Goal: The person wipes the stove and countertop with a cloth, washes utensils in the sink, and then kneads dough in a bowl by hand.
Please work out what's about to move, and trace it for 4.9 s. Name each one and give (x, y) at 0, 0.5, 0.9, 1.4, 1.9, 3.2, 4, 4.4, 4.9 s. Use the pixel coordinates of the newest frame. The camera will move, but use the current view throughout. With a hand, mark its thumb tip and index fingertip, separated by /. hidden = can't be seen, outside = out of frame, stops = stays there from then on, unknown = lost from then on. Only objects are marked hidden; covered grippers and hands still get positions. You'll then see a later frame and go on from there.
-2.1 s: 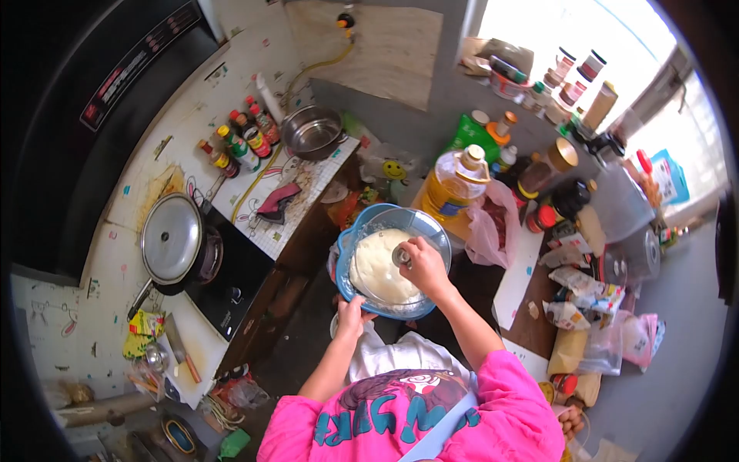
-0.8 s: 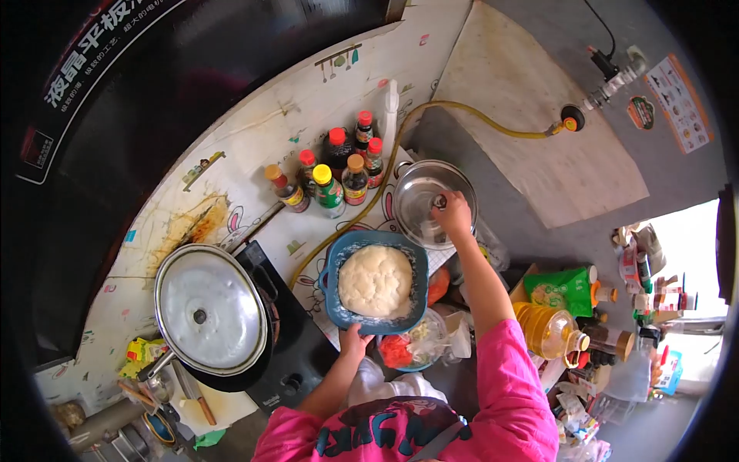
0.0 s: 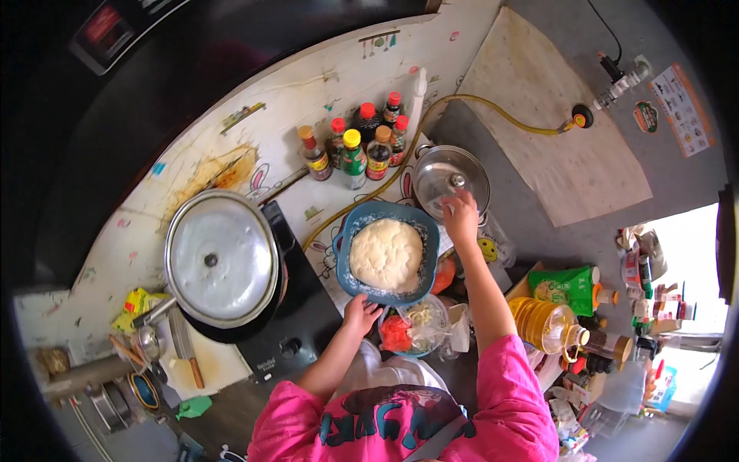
blue plastic bowl of dough: (387, 253) (388, 240) (392, 236) (382, 291) (267, 384) (180, 406) (188, 400) (183, 407) (177, 406)
small pale vegetable piece: (173, 363) (173, 363) (173, 363) (173, 363) (173, 363) (173, 363) (173, 363) (156, 355) (138, 345)
left hand: (365, 293)/(368, 294) (358, 356)/(364, 344) (329, 401)/(334, 384) (291, 416)/(299, 402) (240, 439)/(230, 420) (186, 440)/(181, 431) (184, 430)/(181, 420) (185, 438)/(181, 429) (180, 437)/(178, 430)
right hand: (446, 208)/(448, 197) (421, 275)/(444, 262) (418, 286)/(413, 282) (406, 363)/(402, 353) (309, 420)/(306, 413) (165, 350)/(172, 348) (169, 338)/(174, 340) (175, 366)/(168, 360) (137, 352)/(137, 345)

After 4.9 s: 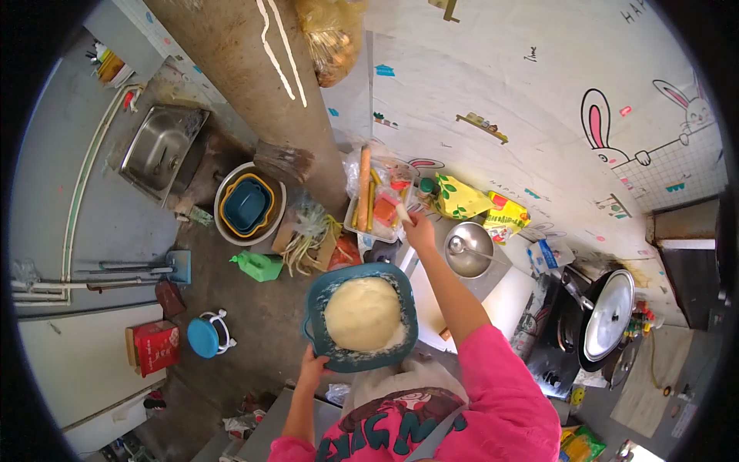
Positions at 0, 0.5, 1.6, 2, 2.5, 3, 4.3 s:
blue plastic bowl of dough: (360, 316) (377, 311) (404, 299) (426, 292) stops
steel bowl with small ladle: (469, 249) (469, 249) (451, 301) (335, 339) (177, 338) (125, 268) (90, 91)
long steel ladle: hidden hidden hidden hidden (93, 60) (93, 60) (129, 33)
small pale vegetable piece: (403, 214) (392, 187) (392, 187) hidden hidden hidden hidden
left hand: (327, 356)/(321, 339) (337, 345)/(335, 329) (382, 324)/(371, 310) (315, 367)/(301, 340) (171, 362)/(167, 342) (115, 292)/(119, 278) (79, 98)/(88, 95)
right hand: (403, 221)/(407, 214) (446, 275)/(447, 283) (474, 320)/(470, 320) (369, 346)/(365, 338) (184, 331)/(186, 318) (129, 257)/(135, 248) (126, 44)/(131, 39)

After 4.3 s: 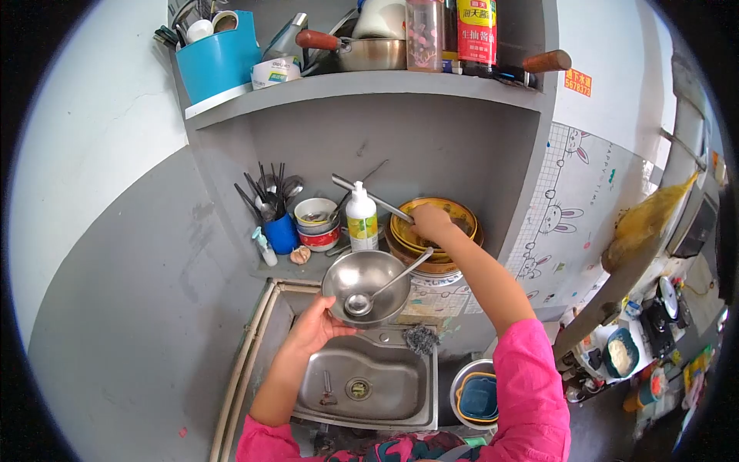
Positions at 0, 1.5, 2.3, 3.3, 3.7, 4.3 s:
steel bowl with small ladle: (366, 289) (435, 220) stops
long steel ladle: (387, 206) (496, 246) (403, 373) (451, 404) (529, 435) (605, 442)
left hand: (331, 294)/(347, 294) (409, 216)/(406, 216) (388, 384)/(397, 380) (436, 423)/(443, 426) (516, 454)/(517, 456) (600, 453)/(600, 455)
right hand: (416, 227)/(417, 221) (513, 294)/(515, 293) (430, 364)/(418, 350) (477, 408)/(491, 386) (528, 453)/(532, 454) outside

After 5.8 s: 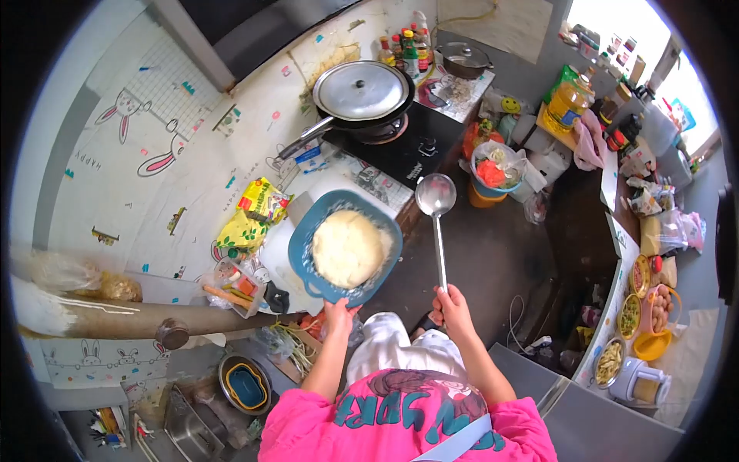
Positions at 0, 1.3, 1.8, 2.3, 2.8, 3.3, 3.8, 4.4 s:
blue plastic bowl of dough: (345, 248) (513, 160) (517, 162) (508, 165) (512, 161) (508, 167) (508, 166) (510, 154)
long steel ladle: (439, 237) (566, 163) (540, 159) (529, 156) (530, 151) (522, 164) (523, 169) (536, 155)
left hand: (347, 299)/(335, 283) (502, 182)/(491, 173) (510, 182)/(500, 177) (500, 183)/(491, 178) (504, 178)/(496, 174) (500, 184)/(492, 181) (500, 184)/(493, 181) (505, 171)/(496, 167)
right hand: (439, 289)/(436, 293) (566, 183)/(564, 186) (546, 173)/(547, 172) (533, 163)/(534, 160) (533, 158)/(535, 157) (522, 169)/(524, 168) (528, 176)/(530, 177) (544, 165)/(544, 165)

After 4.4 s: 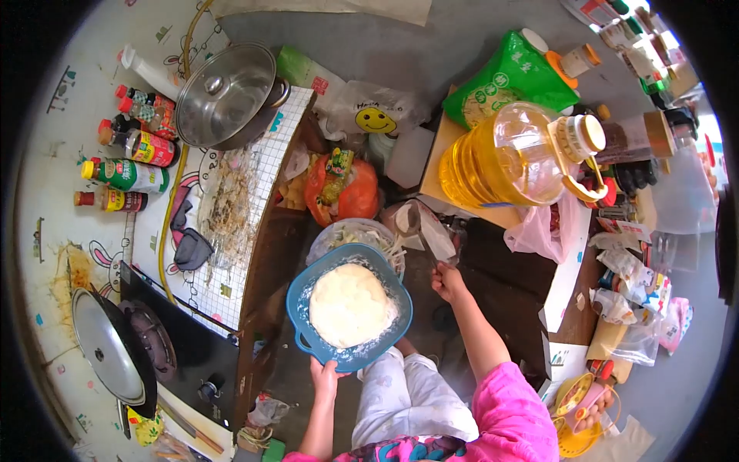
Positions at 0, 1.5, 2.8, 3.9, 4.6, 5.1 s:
blue plastic bowl of dough: (349, 307) (335, 338) (218, 458) outside outside outside
long steel ladle: (424, 240) (420, 366) outside (187, 421) (177, 419) (177, 419)
cleaver with wooden handle: (185, 424) (185, 424) (185, 424) (185, 424) (178, 425) (173, 438)
left hand: (334, 362)/(324, 342) (329, 410)/(311, 379) outside outside outside outside
right hand: (438, 263)/(437, 262) (466, 409)/(470, 392) outside (215, 440)/(228, 440) (210, 448)/(207, 432) (203, 452)/(201, 446)

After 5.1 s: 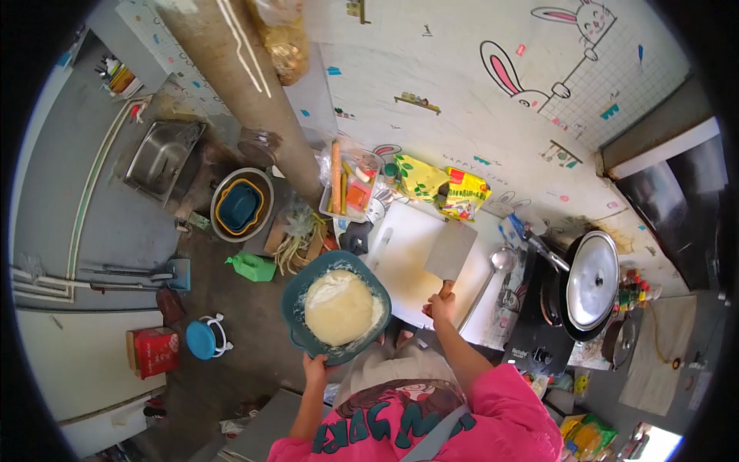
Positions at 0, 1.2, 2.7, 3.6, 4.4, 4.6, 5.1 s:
blue plastic bowl of dough: (336, 307) (310, 314) (322, 317) (409, 287) (434, 280) stops
cleaver with wooden handle: (449, 255) (352, 192) (353, 184) (361, 192) stops
left hand: (324, 355)/(314, 340) (311, 361)/(301, 351) (324, 366)/(312, 354) (370, 326)/(369, 310) (389, 287)/(387, 268) (402, 272)/(410, 248) (405, 252)/(419, 235)
right hand: (431, 297)/(439, 295) (341, 231)/(349, 232) (359, 223)/(371, 216) (466, 279)/(458, 275) (466, 301)/(473, 295) (464, 298)/(478, 285) (450, 266)/(462, 263)

